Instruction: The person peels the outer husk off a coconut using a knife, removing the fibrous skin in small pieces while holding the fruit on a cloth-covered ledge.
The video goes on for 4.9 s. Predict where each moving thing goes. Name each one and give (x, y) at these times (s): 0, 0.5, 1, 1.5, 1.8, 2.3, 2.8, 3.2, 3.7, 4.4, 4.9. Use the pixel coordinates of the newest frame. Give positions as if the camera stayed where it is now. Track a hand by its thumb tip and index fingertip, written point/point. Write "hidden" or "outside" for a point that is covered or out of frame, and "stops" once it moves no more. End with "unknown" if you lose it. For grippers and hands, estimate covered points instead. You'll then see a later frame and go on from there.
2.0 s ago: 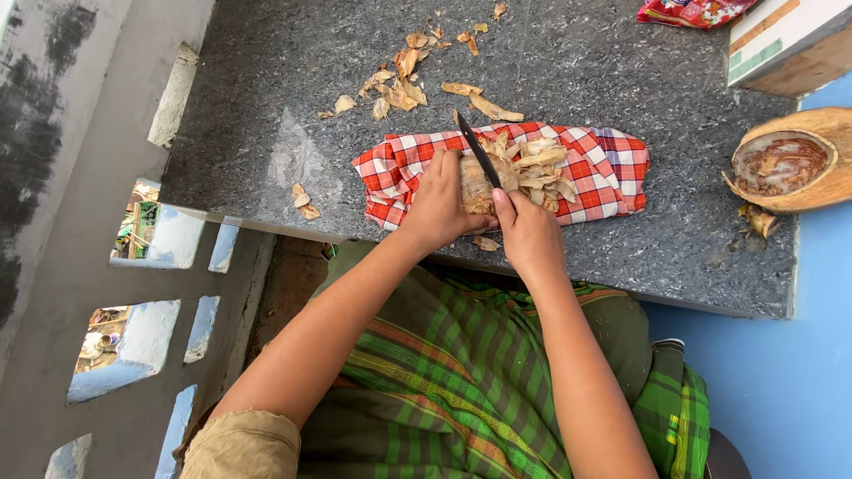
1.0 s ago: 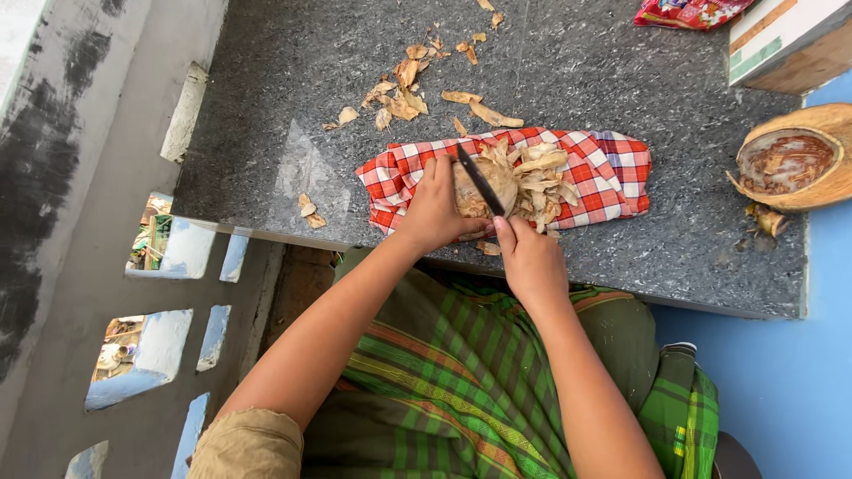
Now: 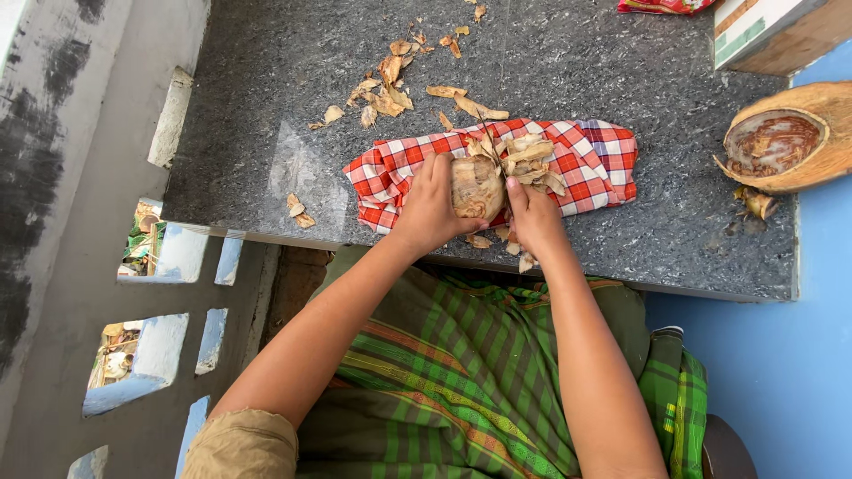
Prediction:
black-handled knife: (495, 154) (515, 150) (484, 171) (524, 149) (478, 178) (512, 165) (485, 167) (493, 167) (483, 155) (508, 183) (491, 170)
partly peeled coconut piece: (473, 188) (475, 192) (468, 183) (487, 200) (466, 186) (486, 201) (473, 192) (473, 191) (472, 190) (479, 193) (469, 188)
left hand: (485, 227)/(452, 160) (480, 231)/(455, 161) (481, 222)/(448, 155) (490, 239)/(476, 165) (480, 223)/(449, 158) (491, 243)/(483, 170) (485, 228)/(462, 160) (483, 230)/(460, 161) (484, 228)/(458, 159) (485, 234)/(469, 160) (483, 224)/(453, 156)
right hand: (510, 177)/(509, 210) (522, 174)/(511, 210) (498, 200)/(500, 217) (532, 183)/(524, 209) (496, 206)/(500, 218) (521, 180)/(514, 198) (501, 192)/(503, 218) (506, 189)/(506, 215) (501, 179)/(503, 208) (516, 194)/(517, 233) (505, 189)/(508, 217)

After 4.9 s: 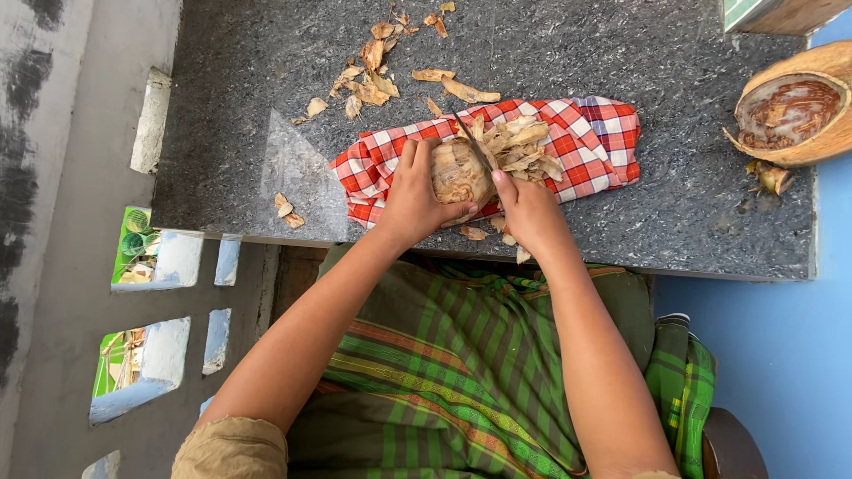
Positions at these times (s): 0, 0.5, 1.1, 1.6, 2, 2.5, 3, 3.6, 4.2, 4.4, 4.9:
black-handled knife: (481, 153) (489, 156) (485, 157) (479, 161) (486, 157) (483, 178) (485, 172) (482, 166) (487, 178) (490, 171) (488, 178)
partly peeled coconut piece: (458, 174) (462, 177) (447, 171) (444, 172) (451, 179) (448, 184) (452, 182) (454, 181) (456, 184) (457, 182) (433, 205)
left hand: (474, 210)/(438, 141) (475, 216)/(447, 144) (452, 196)/(416, 129) (450, 148)/(423, 129) (457, 160)/(428, 133) (457, 167)/(442, 136) (478, 150)/(439, 139) (464, 147)/(443, 140) (461, 154)/(442, 145) (461, 167)/(444, 141) (442, 226)/(415, 170)
right hand: (496, 172)/(502, 201) (498, 154)/(502, 193) (494, 170)/(494, 194) (499, 200)/(491, 170) (501, 178)/(492, 158) (492, 231)/(493, 199) (490, 207)/(489, 181) (493, 196)/(491, 173) (499, 210)/(498, 187) (498, 205)/(498, 184) (492, 211)/(499, 186)

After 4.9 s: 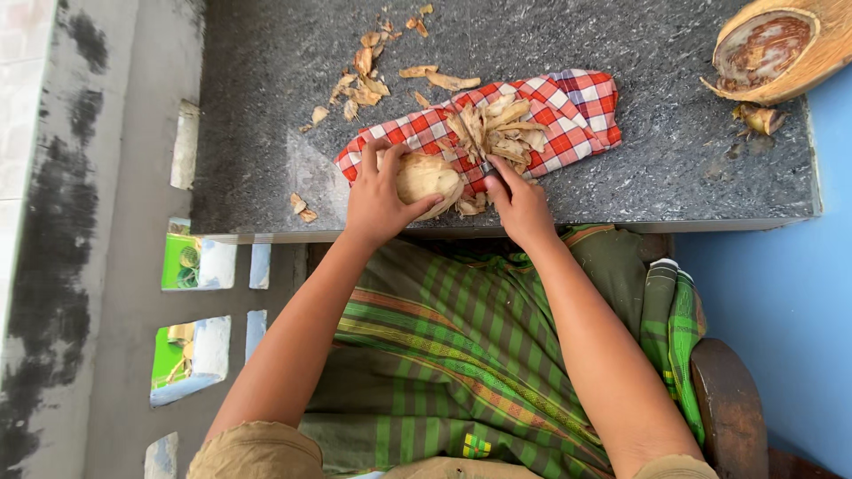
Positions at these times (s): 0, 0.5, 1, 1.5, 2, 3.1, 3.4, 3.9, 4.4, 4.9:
black-handled knife: (479, 149) (486, 178) (488, 173) (472, 192) (466, 192) (467, 178) (478, 197) (484, 168) (466, 176) (454, 189)
partly peeled coconut piece: (426, 182) (427, 185) (426, 166) (422, 170) (419, 174) (425, 174) (424, 170) (421, 172) (420, 196) (412, 169)
left hand: (437, 202)/(404, 151) (442, 215)/(421, 155) (444, 209)/(415, 159) (438, 203)/(410, 169) (449, 218)/(429, 193) (451, 211)/(432, 195) (454, 209)/(428, 180) (455, 209)/(425, 166) (434, 202)/(421, 176) (439, 195)/(404, 143)
right hand: (487, 181)/(491, 156) (486, 215)/(495, 196) (489, 210)/(495, 202) (474, 224)/(481, 217) (472, 228)/(483, 217) (473, 212)/(487, 209) (470, 228)/(486, 220) (478, 210)/(488, 210) (467, 220)/(478, 222) (457, 220)/(465, 221)

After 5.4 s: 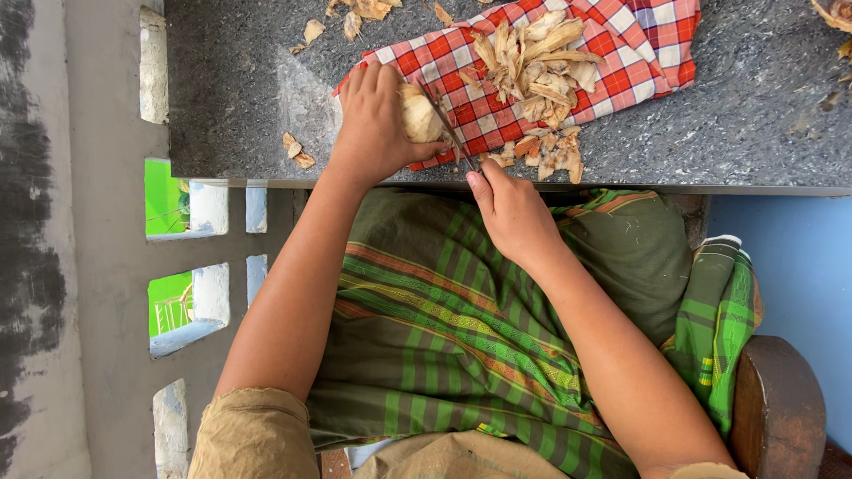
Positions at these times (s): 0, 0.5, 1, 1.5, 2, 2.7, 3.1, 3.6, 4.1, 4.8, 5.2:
black-handled knife: (451, 130) (449, 145) (453, 103) (444, 112) (442, 112) (446, 107) (525, 72) (507, 96) (500, 96) (488, 93) (491, 69)
partly peeled coconut piece: (413, 114) (420, 126) (424, 114) (425, 119) (427, 116) (430, 99) (411, 91) (435, 149) (427, 115) (457, 94) (463, 95)
left hand: (439, 148)/(399, 84) (448, 155)/(413, 84) (458, 146)/(414, 83) (459, 147)/(412, 88) (455, 141)/(410, 86) (466, 139)/(418, 86) (442, 134)/(388, 83) (453, 187)/(431, 122) (438, 110)/(383, 57) (466, 61)/(439, 53) (478, 68)/(441, 57)
right hand: (472, 173)/(480, 168) (467, 159)/(488, 162) (481, 147)/(483, 159) (470, 152)/(480, 165) (478, 145)/(495, 157) (487, 140)/(500, 150) (537, 112)/(527, 151) (497, 126)/(504, 137) (493, 137)/(500, 132) (485, 149)/(498, 146) (498, 112)/(510, 116)

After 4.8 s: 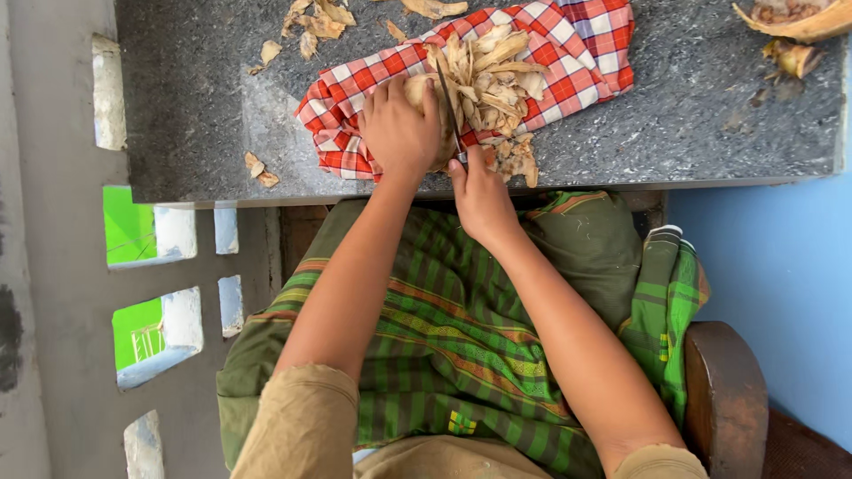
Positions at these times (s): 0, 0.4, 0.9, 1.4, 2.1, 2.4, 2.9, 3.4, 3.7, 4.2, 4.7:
black-handled knife: (451, 114) (452, 92) (456, 127) (447, 120) (437, 86) (445, 94) (445, 75) (447, 66) (465, 96) (447, 143) (459, 105)
partly peeled coconut piece: (422, 117) (428, 117) (428, 115) (429, 117) (423, 114) (423, 117) (426, 113) (430, 114) (427, 128) (430, 135) (424, 135)
left hand: (428, 86)/(402, 80) (440, 92)/(404, 83) (436, 89)/(404, 82) (425, 82)/(405, 83) (423, 81)/(402, 83) (423, 84)/(404, 79) (432, 85)/(406, 81) (433, 88)/(403, 78) (432, 104)/(414, 89) (429, 94)/(415, 88) (430, 98)/(404, 97)
right hand: (452, 167)/(465, 163) (462, 131)/(474, 135) (466, 159)/(472, 170) (453, 160)/(468, 167) (452, 126)/(470, 132) (460, 134)/(475, 137) (460, 105)/(474, 116) (460, 85)/(477, 124) (473, 128)/(481, 125) (461, 192)/(467, 167) (467, 144)/(475, 134)

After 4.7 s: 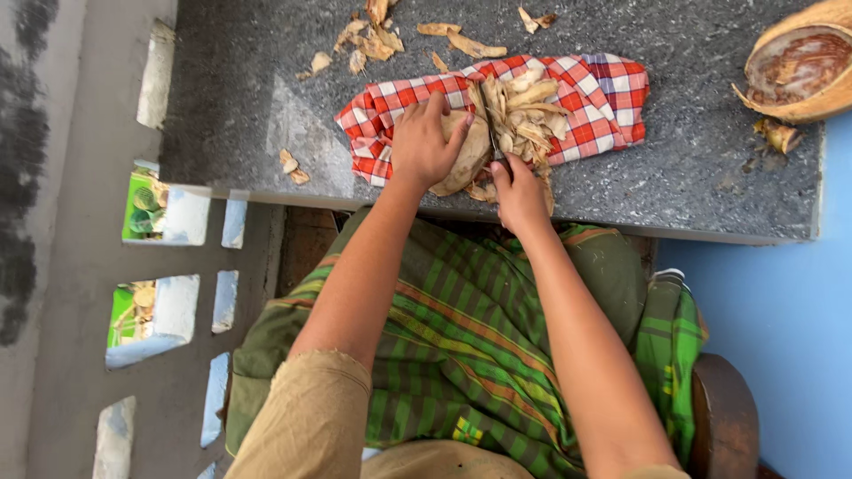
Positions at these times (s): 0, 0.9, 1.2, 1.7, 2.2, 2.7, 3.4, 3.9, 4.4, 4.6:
black-handled knife: (491, 130) (471, 115) (484, 145) (486, 111) (479, 157) (481, 141) (494, 129) (479, 131) (490, 150) (482, 152)
right hand: (494, 166)/(500, 159) (476, 157)/(487, 153) (486, 194)/(500, 197) (493, 145)/(501, 167) (484, 195)/(495, 204) (488, 170)/(500, 184) (497, 159)/(506, 183) (494, 165)/(508, 178) (502, 180)/(514, 207) (496, 184)/(511, 203)

